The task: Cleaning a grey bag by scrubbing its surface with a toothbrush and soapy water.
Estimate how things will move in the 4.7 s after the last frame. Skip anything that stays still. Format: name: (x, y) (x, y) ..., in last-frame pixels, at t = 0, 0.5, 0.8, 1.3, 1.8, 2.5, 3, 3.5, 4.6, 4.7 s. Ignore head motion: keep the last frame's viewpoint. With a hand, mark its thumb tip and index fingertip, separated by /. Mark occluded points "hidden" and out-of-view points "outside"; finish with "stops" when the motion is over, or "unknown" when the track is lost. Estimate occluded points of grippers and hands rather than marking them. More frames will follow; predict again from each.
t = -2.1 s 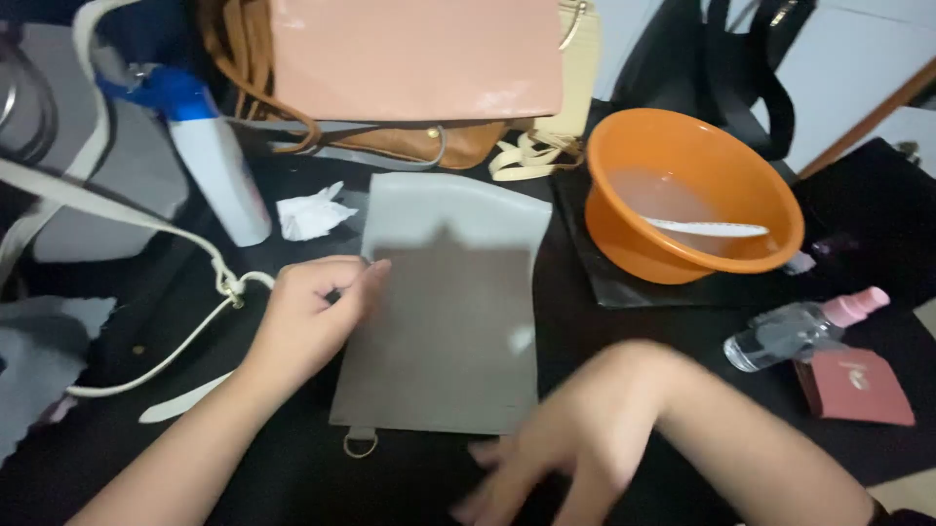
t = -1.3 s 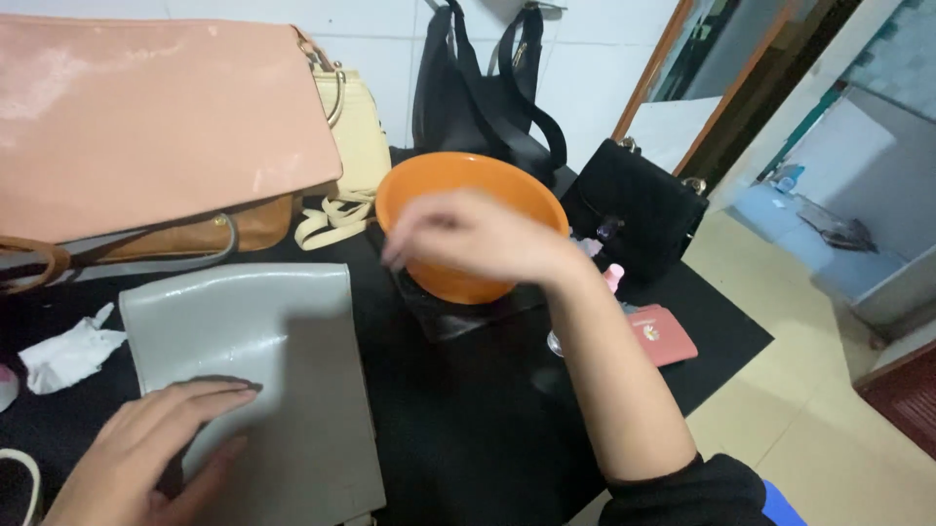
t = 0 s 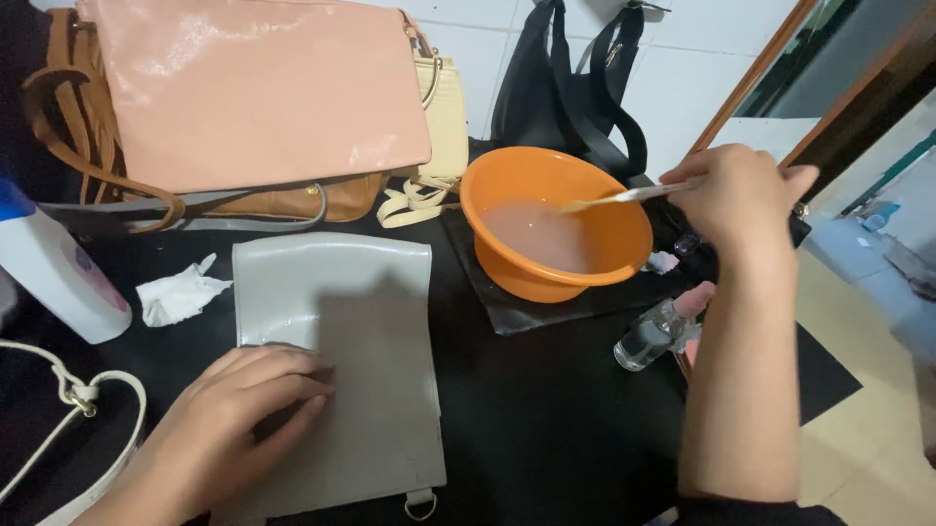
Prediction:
white toothbrush with tan head: (638, 194) (657, 192) (684, 193) (425, 317) (408, 319) (403, 368) (415, 343) (415, 321) (430, 310) (434, 303)
left hand: (319, 407)/(329, 397) (318, 407)/(329, 402) (319, 405)/(324, 399) (252, 358)/(240, 380) (219, 328)/(220, 306) (229, 336)/(230, 301) (227, 336)/(227, 299) stops
right hand: (679, 190)/(660, 194) (693, 168)/(695, 181) (717, 173)/(729, 170) (476, 325)/(454, 311) (437, 342)/(428, 326) (433, 366)/(421, 353) (440, 351)/(422, 334) (446, 337)/(426, 313) (445, 299)/(440, 298) (446, 290)/(445, 292)

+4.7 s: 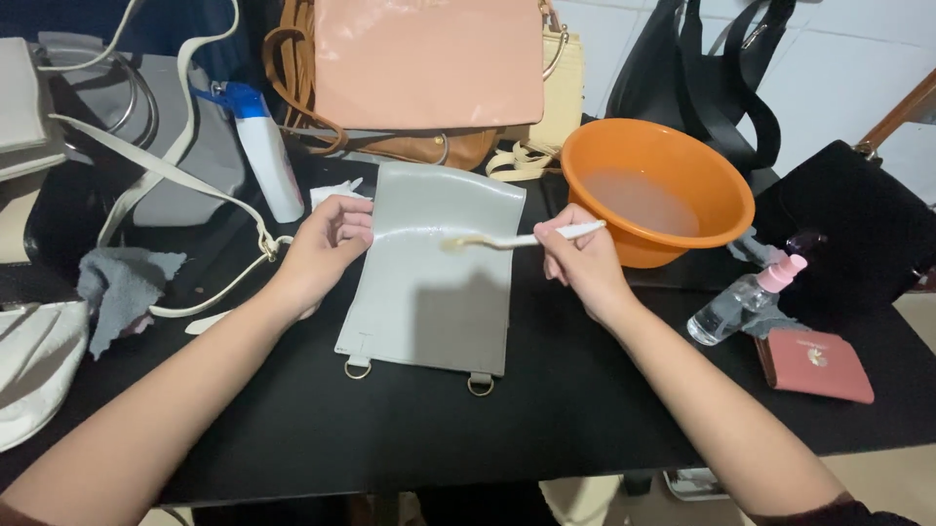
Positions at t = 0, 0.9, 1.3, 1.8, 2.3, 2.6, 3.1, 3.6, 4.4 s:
white toothbrush with tan head: (525, 240) (526, 275) (516, 252) (504, 287) (490, 287) (457, 279) (493, 283) (457, 271) (468, 275)
right hand: (538, 230)/(537, 234) (532, 259)/(536, 266) (535, 245)/(529, 254) (519, 273)/(526, 278) (494, 292)/(505, 284) (459, 284)/(467, 281) (492, 279)/(502, 281) (435, 269)/(445, 267) (452, 267)/(471, 275)

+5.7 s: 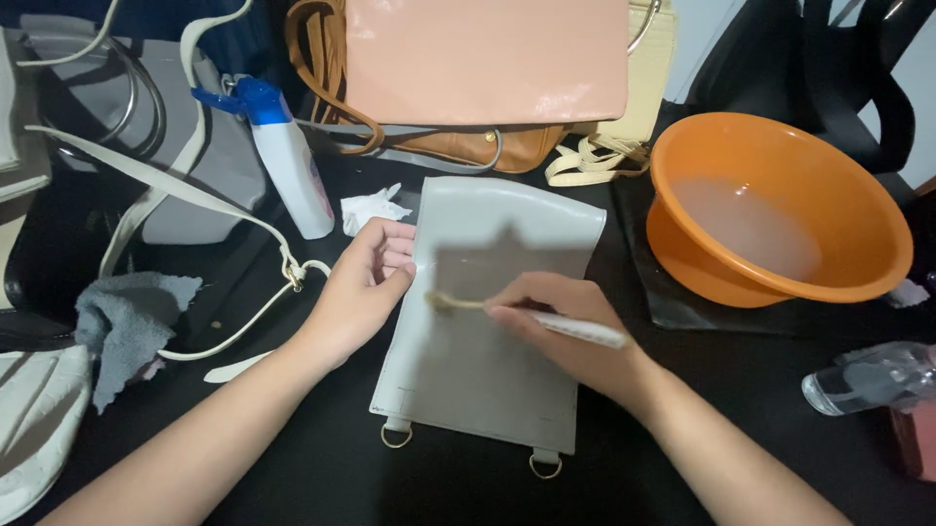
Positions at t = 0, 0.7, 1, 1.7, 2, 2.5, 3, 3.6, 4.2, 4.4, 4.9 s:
white toothbrush with tan head: (519, 314) (562, 305) (613, 306) (597, 309) (592, 337) (568, 254) (549, 288) (556, 328) (598, 324) (604, 319) (524, 375)
right hand: (494, 301)/(500, 313) (530, 278)/(551, 314) (555, 281)/(593, 318) (560, 283)/(568, 329) (564, 312)/(573, 347) (602, 250)/(571, 235) (577, 308)/(580, 302) (595, 353)/(582, 338) (629, 331)/(620, 337) (634, 326)/(635, 340) (555, 386)/(544, 384)

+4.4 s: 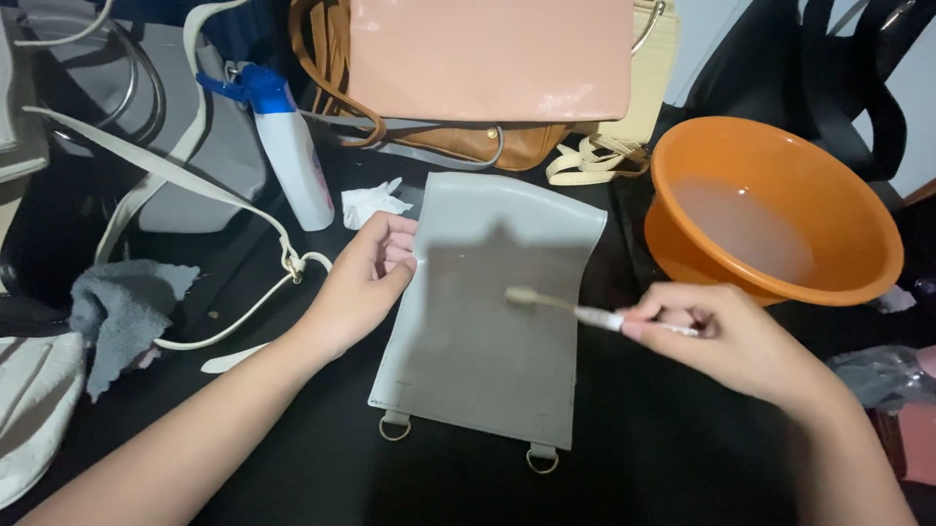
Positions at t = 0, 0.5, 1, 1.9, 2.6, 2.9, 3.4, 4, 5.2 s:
white toothbrush with tan head: (603, 317) (523, 371) (581, 350) (555, 304) (537, 337) (530, 391) (533, 396) (581, 310) (565, 344)
right hand: (632, 325)/(632, 339) (553, 382)/(542, 380) (612, 360)/(609, 372) (590, 321)/(574, 299) (577, 348)/(557, 340) (567, 399)/(547, 393) (569, 403)/(547, 395) (621, 329)/(602, 315) (601, 355)/(575, 336)

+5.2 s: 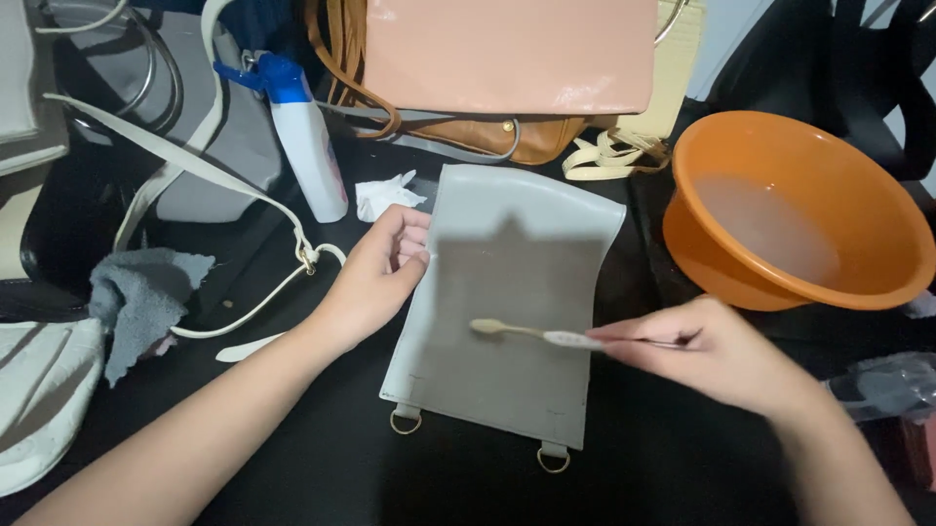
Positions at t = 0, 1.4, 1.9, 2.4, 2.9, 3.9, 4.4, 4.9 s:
white toothbrush with tan head: (576, 340) (530, 364) (524, 354) (582, 344) (575, 370) (616, 382) (595, 316) (605, 271)
right hand: (614, 352)/(587, 333) (566, 380)/(541, 358) (564, 373)/(541, 350) (619, 351)/(603, 337) (609, 363)/(630, 374) (650, 368)/(672, 375) (634, 317)/(637, 326) (632, 296)/(619, 283)

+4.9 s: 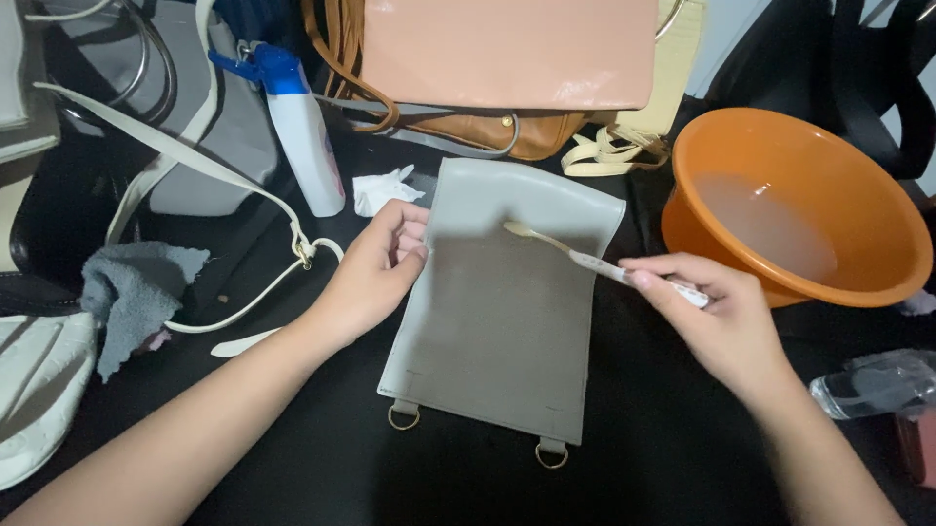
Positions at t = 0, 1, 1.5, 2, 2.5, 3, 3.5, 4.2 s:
white toothbrush with tan head: (605, 267) (634, 299) (629, 314) (593, 361) (585, 312) (590, 276) (587, 309) (557, 270)
left hand: (417, 248)/(438, 231) (417, 249)/(438, 231) (418, 249)/(438, 231) (420, 251)/(437, 233) (419, 249)/(433, 223) (424, 251)/(436, 222) (422, 246)/(436, 217) (429, 236)/(441, 211)
right hand: (632, 293)/(619, 280) (675, 329)/(648, 314) (668, 343)/(625, 317) (643, 363)/(603, 337) (630, 334)/(603, 304) (623, 315)/(600, 283) (614, 331)/(591, 304) (592, 312)/(575, 288)

